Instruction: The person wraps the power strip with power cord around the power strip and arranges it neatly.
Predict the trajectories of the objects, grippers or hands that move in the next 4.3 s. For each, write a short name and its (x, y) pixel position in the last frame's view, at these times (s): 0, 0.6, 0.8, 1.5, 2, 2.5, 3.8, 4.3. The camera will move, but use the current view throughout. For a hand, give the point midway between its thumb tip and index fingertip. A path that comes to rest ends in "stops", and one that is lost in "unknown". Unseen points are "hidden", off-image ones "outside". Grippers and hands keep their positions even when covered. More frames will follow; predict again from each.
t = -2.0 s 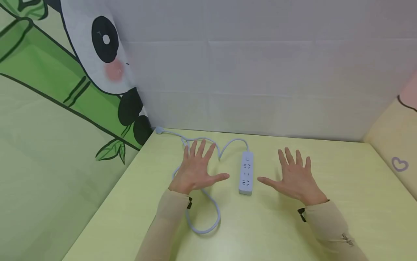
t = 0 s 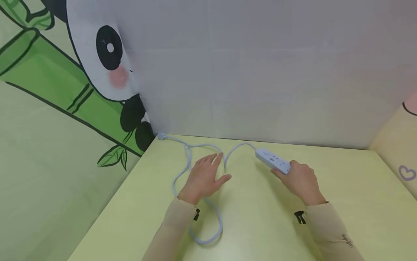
white power strip with cord: (274, 161) (299, 153) (303, 157) (309, 153) (303, 160) (293, 172) (277, 201) (272, 193)
left hand: (220, 164) (229, 151) (241, 158) (252, 189) (239, 187) (241, 187) (230, 171) (229, 164)
right hand: (274, 173) (298, 165) (303, 167) (307, 166) (304, 169) (294, 181) (280, 208) (276, 202)

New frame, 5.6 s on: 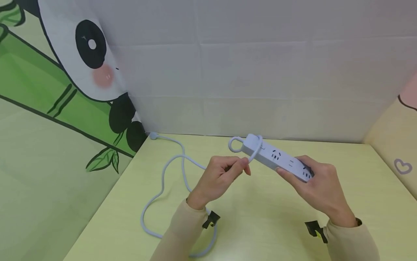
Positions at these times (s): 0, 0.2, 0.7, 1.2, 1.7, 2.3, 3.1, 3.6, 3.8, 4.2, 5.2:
white power strip with cord: (278, 158) (282, 155) (287, 152) (287, 151) (289, 154) (286, 168) (290, 148) (275, 180) (273, 189) (267, 202) (265, 185)
left hand: (242, 168) (244, 170) (240, 175) (236, 177) (231, 170) (218, 162) (225, 174) (216, 163) (217, 163) (221, 163) (232, 168)
right hand: (278, 169) (281, 167) (287, 164) (288, 165) (289, 167) (287, 177) (288, 164) (277, 186) (273, 195) (268, 207) (266, 191)

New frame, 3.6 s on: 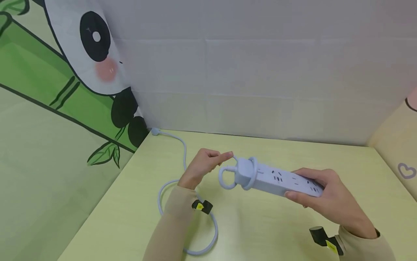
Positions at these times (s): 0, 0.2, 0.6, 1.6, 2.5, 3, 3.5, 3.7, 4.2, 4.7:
white power strip with cord: (278, 181) (276, 190) (269, 202) (268, 185) (280, 156) (284, 153) (284, 153) (291, 149) stops
left hand: (218, 161) (220, 161) (223, 161) (235, 166) (248, 169) (249, 169) (248, 172) (248, 175) (247, 175) (242, 176)
right hand: (280, 186) (276, 195) (271, 207) (269, 191) (280, 166) (283, 163) (283, 163) (288, 161) stops

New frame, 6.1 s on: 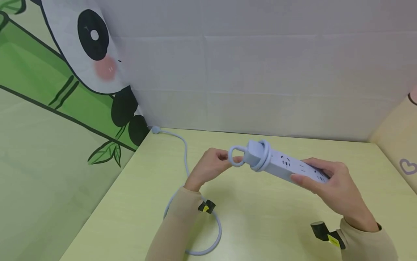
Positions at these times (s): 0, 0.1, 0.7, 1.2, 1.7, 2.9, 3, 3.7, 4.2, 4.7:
white power strip with cord: (286, 165) (287, 167) (277, 189) (272, 205) (270, 206) (270, 163) (271, 160) (288, 146) (301, 143) (294, 151)
left hand: (231, 165) (229, 165) (231, 172) (236, 179) (237, 178) (247, 166) (248, 165) (247, 171) (246, 171) (233, 168)
right hand: (288, 171) (288, 173) (279, 195) (276, 211) (273, 211) (271, 172) (271, 169) (287, 158) (298, 153) (294, 160)

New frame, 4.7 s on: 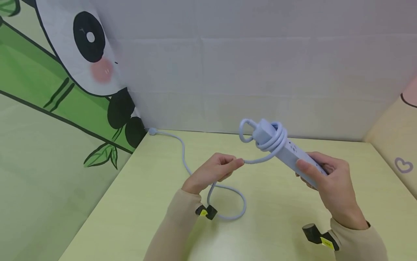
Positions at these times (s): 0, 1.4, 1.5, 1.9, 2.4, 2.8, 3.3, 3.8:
white power strip with cord: (290, 152) (277, 172) (275, 175) (268, 190) (264, 210) (265, 206) (267, 193) (270, 171)
left hand: (229, 169) (228, 164) (227, 164) (234, 169) (237, 181) (238, 180) (242, 176) (245, 168)
right hand: (290, 161) (278, 177) (277, 180) (270, 195) (268, 214) (270, 213) (269, 200) (270, 180)

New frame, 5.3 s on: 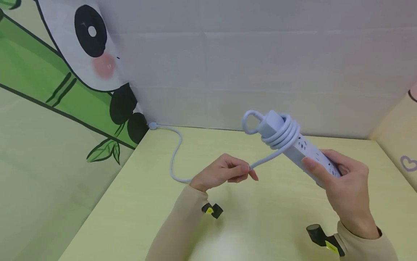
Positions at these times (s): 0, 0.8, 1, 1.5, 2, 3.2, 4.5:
white power strip with cord: (300, 149) (283, 162) (282, 165) (278, 175) (278, 195) (267, 205) (267, 160)
left hand: (245, 174) (234, 166) (233, 165) (234, 164) (243, 172) (243, 177) (249, 166)
right hand: (299, 157) (286, 169) (284, 171) (280, 180) (279, 199) (272, 213) (266, 170)

